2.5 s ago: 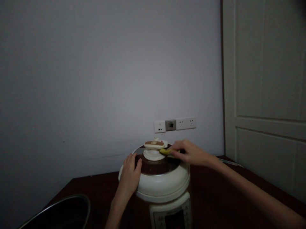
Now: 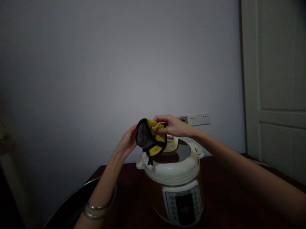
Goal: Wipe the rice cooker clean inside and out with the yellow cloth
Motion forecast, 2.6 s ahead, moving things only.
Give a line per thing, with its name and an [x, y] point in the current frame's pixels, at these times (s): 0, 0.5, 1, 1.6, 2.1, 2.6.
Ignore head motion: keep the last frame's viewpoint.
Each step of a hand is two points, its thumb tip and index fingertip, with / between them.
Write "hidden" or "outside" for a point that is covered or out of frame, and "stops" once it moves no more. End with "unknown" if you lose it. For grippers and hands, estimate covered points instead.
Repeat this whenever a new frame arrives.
yellow cloth with black trim: [152, 137] [147, 134] [156, 133] [152, 138] [146, 142] [153, 138]
left hand: [139, 125]/[144, 127] [149, 132]/[150, 130] [155, 135]/[157, 133] [155, 142]/[159, 142] [147, 143]/[150, 142] [155, 141]/[155, 141]
right hand: [158, 133]/[153, 130] [158, 127]/[151, 121] [192, 141]/[190, 142] [199, 153]/[196, 148] [186, 159]/[186, 145] [186, 159]/[186, 145]

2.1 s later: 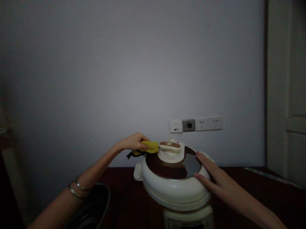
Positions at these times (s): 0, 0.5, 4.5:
yellow cloth with black trim: [147, 148] [155, 143] [165, 139]
left hand: [148, 149]/[151, 148] [157, 146]/[157, 147] [165, 142]/[167, 144]
right hand: [195, 174]/[195, 154] [195, 174]/[194, 155] [202, 118]/[201, 124]

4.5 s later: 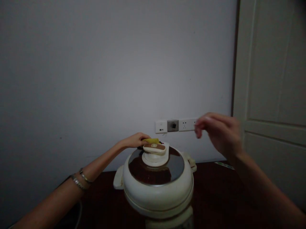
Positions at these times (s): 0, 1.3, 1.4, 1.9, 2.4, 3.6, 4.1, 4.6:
yellow cloth with black trim: [150, 141] [167, 140] [168, 143] [174, 157] [170, 154] [137, 158] [165, 163] [138, 156]
right hand: [188, 121]/[186, 127] [169, 144]/[163, 143] [174, 147]/[167, 148] [180, 161]/[175, 162] [173, 152]/[167, 151] [143, 162]/[141, 161] [172, 167]/[169, 165] [145, 159]/[144, 160]

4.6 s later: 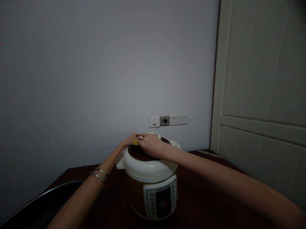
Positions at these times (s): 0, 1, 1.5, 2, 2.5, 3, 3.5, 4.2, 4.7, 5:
yellow cloth with black trim: [136, 142] [134, 147] [163, 146] [158, 132] [160, 143] [165, 137] [160, 134] [163, 149] [165, 147] [156, 144]
right hand: [142, 144]/[141, 145] [139, 148]/[138, 148] [172, 144]/[163, 143] [163, 133]/[158, 133] [166, 145]/[161, 146] [169, 139]/[165, 140] [166, 137]/[161, 137] [169, 153]/[165, 152] [162, 140]/[158, 136] [155, 138]/[154, 134]

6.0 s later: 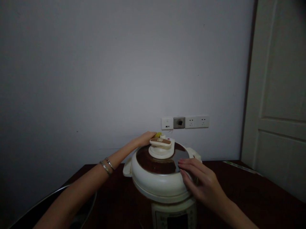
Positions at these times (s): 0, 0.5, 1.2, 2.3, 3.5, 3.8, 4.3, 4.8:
yellow cloth with black trim: [157, 135] [154, 137] [147, 143] [149, 176] [146, 138] [135, 147] [167, 176] [203, 212]
left hand: [158, 141]/[157, 141] [151, 141]/[155, 141] [147, 147]/[150, 147] [150, 193]/[160, 183] [148, 141]/[145, 138] [136, 148]/[135, 145] [151, 191]/[163, 178] [189, 202]/[197, 196]
right hand: [184, 172]/[177, 167] [185, 171]/[178, 167] [184, 171]/[179, 168] [185, 168]/[179, 169] [205, 194]/[187, 175] [201, 190]/[185, 176] [201, 186]/[186, 173] [202, 211]/[187, 180]

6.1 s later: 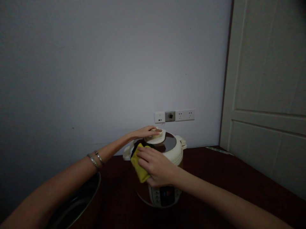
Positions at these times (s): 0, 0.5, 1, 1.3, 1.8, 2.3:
yellow cloth with black trim: [140, 162] [160, 173] [201, 186] [208, 204] outside hidden
left hand: [161, 134]/[160, 132] [160, 135]/[161, 132] [160, 135]/[161, 132] [160, 135]/[161, 131] [146, 126]/[146, 123] [132, 142]/[132, 154]
right hand: [145, 176]/[138, 165] [166, 183]/[158, 177] [210, 197]/[196, 185] unknown

